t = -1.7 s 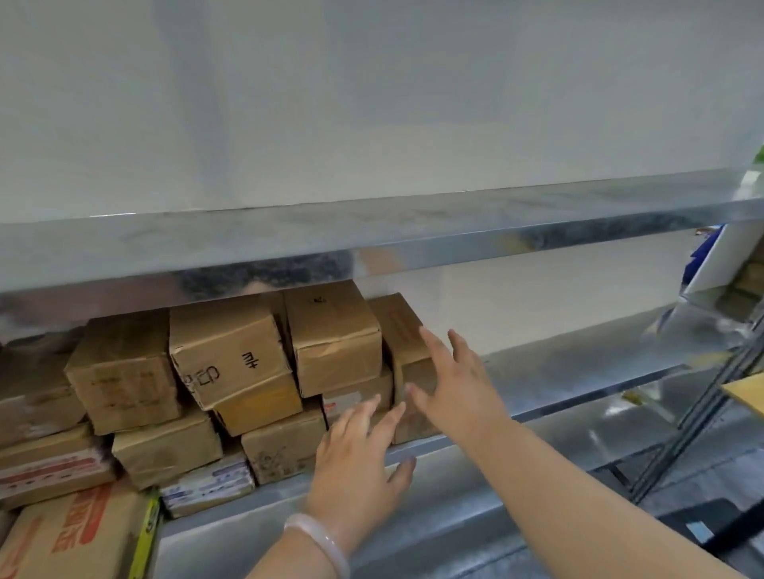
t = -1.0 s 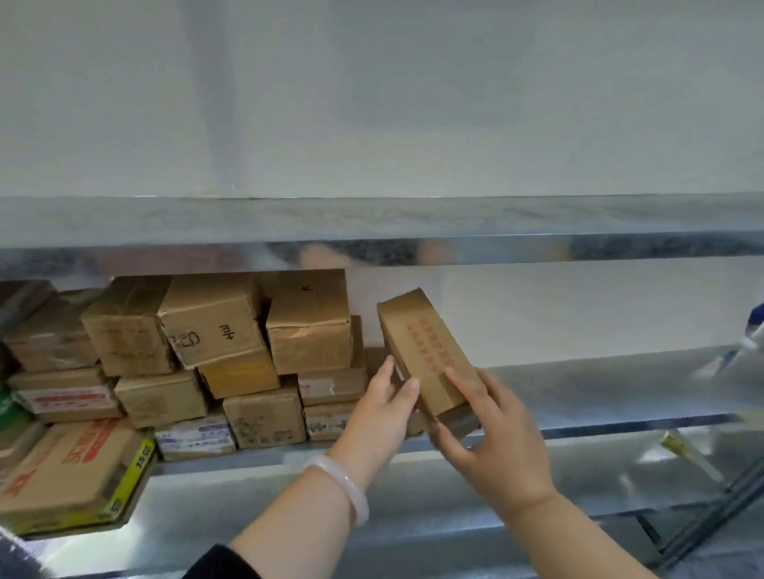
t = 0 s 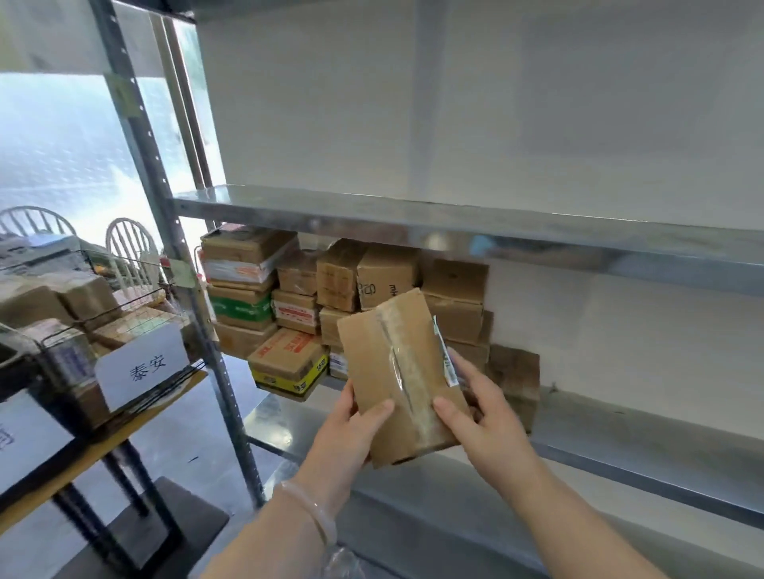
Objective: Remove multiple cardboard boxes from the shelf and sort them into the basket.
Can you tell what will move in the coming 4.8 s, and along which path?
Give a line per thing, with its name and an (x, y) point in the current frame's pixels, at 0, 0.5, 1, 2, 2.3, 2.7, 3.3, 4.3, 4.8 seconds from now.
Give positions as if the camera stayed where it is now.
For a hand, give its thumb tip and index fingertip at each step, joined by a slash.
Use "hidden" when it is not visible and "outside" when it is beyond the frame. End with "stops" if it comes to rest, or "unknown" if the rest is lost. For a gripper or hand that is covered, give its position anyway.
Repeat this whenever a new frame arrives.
narrow cardboard box with blue note: (400, 376) (172, 372) (43, 355) (69, 318) (75, 319) stops
left hand: (397, 399)/(381, 370) (118, 378)/(80, 350) outside (7, 305)/outside (17, 301)/outside (43, 293)/(35, 269) (167, 326)/(177, 285) (431, 374)/(434, 336) (429, 386)/(434, 352)
right hand: (435, 397)/(442, 349) (164, 400)/(163, 351) (35, 374)/(37, 333) (59, 324)/(61, 311) (57, 326)/(60, 307) (53, 298)/(66, 266) (169, 339)/(198, 286) (477, 389)/(508, 357) (489, 389)/(519, 372)

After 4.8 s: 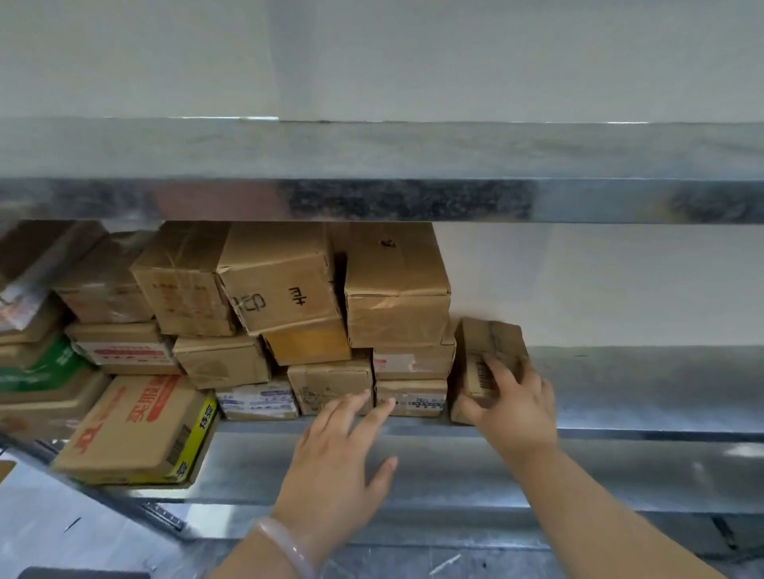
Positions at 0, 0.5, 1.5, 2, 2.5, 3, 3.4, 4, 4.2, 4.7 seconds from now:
cardboard box with red stripe and pink note: (489, 368) (519, 427) outside hidden outside outside outside outside outside outside
left hand: (397, 446)/(391, 383) (469, 506)/(426, 385) unknown
right hand: (463, 392)/(491, 354) (477, 530)/(540, 439) outside unknown

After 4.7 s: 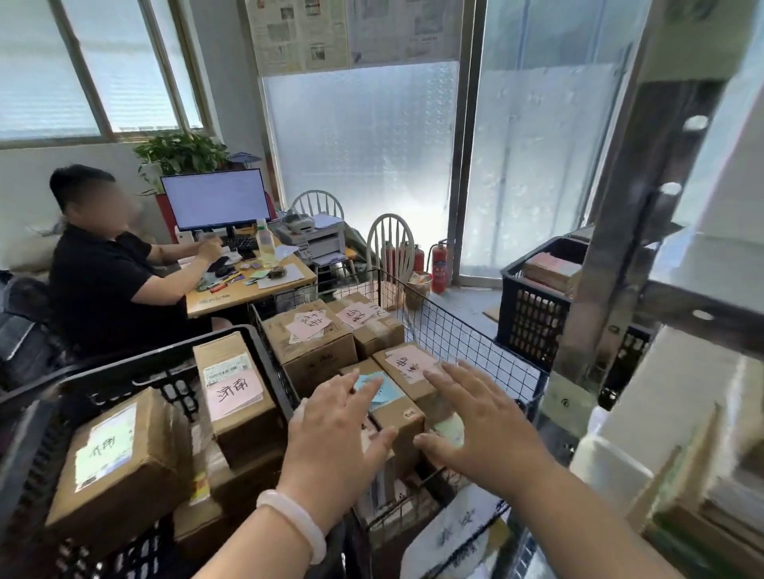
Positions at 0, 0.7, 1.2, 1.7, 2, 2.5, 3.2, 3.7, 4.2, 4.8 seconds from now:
left hand: (395, 416)/(376, 360) outside unknown

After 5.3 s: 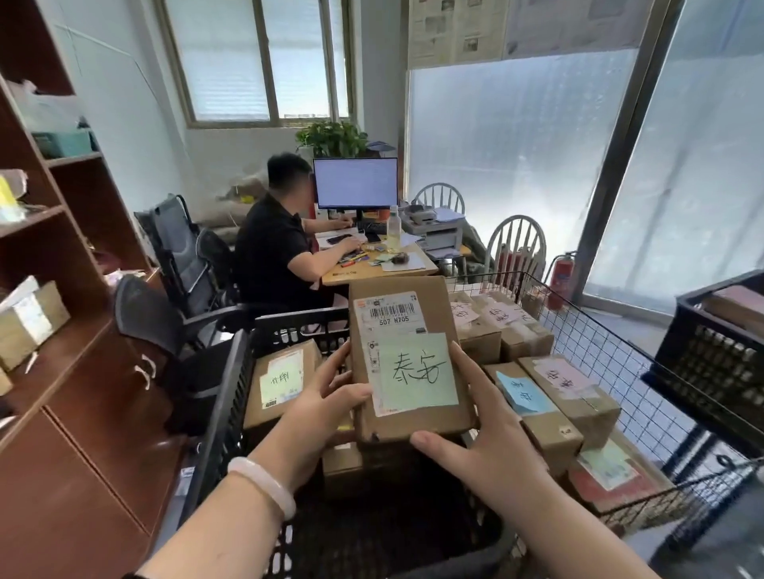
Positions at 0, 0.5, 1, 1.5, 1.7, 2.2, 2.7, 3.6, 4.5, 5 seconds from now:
large cardboard box with green note: (408, 361) (391, 344) (485, 347) (501, 395) (500, 390) stops
left hand: (377, 390)/(360, 339) (358, 373)/(345, 333) (425, 362)/(398, 321) (450, 373)/(433, 337) (456, 380)/(439, 343) (535, 448)/(521, 370) outside unknown
right hand: (413, 440)/(455, 344) (416, 380)/(444, 327) (520, 367)/(536, 336) (531, 398)/(544, 373) (523, 388)/(538, 367) (562, 491)/(591, 411) unknown

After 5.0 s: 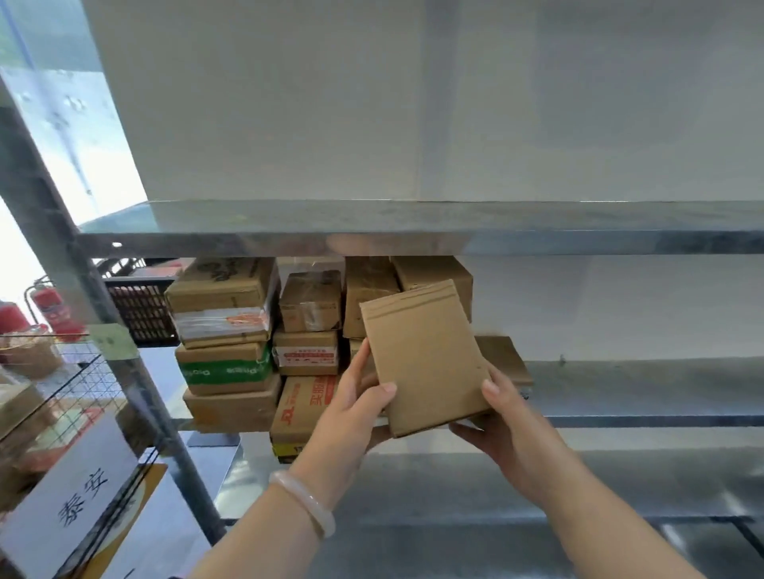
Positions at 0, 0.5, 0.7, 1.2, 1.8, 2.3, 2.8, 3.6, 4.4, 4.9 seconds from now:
small cardboard box with blue note and barcode label: (425, 357) (167, 430) (18, 488) outside outside outside outside outside stops
left hand: (394, 382)/(371, 342) (183, 457)/(155, 416) outside/(17, 481) outside outside outside outside outside (173, 458)/(179, 394) (408, 434)/(400, 387)
right hand: (467, 384)/(467, 347) (153, 557)/(181, 425) (11, 561)/(57, 434) outside outside outside outside outside (213, 443)/(246, 352) (448, 413)/(473, 361)

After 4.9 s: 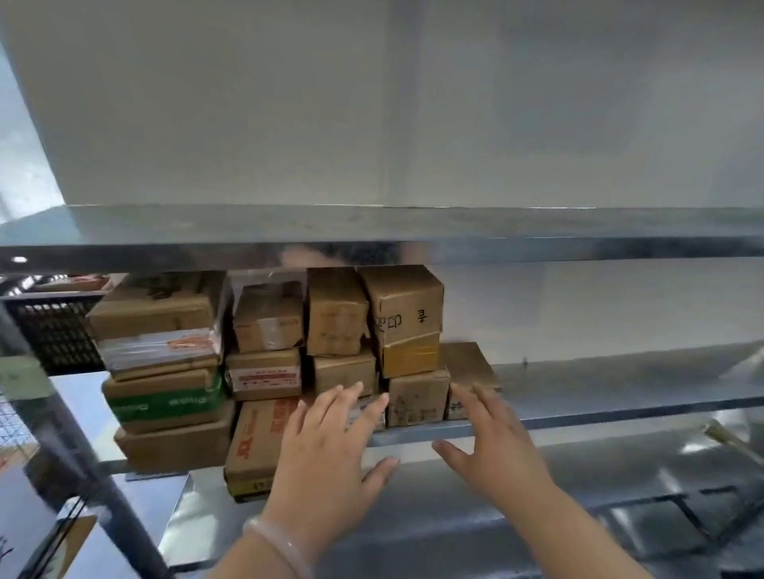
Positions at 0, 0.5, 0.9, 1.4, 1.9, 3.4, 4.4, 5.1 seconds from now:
small cardboard box with pink note and printed tape: (470, 376) (470, 376) (476, 374) (542, 356) (471, 353) hidden outside outside
left hand: (394, 463)/(380, 409) (470, 428)/(449, 399) (487, 417)/(458, 385) (556, 377)/(492, 334) (441, 390)/(406, 346) unknown
right hand: (431, 432)/(454, 374) (460, 396)/(468, 353) (480, 395)/(475, 365) (554, 410)/(550, 359) (530, 413)/(501, 344) unknown

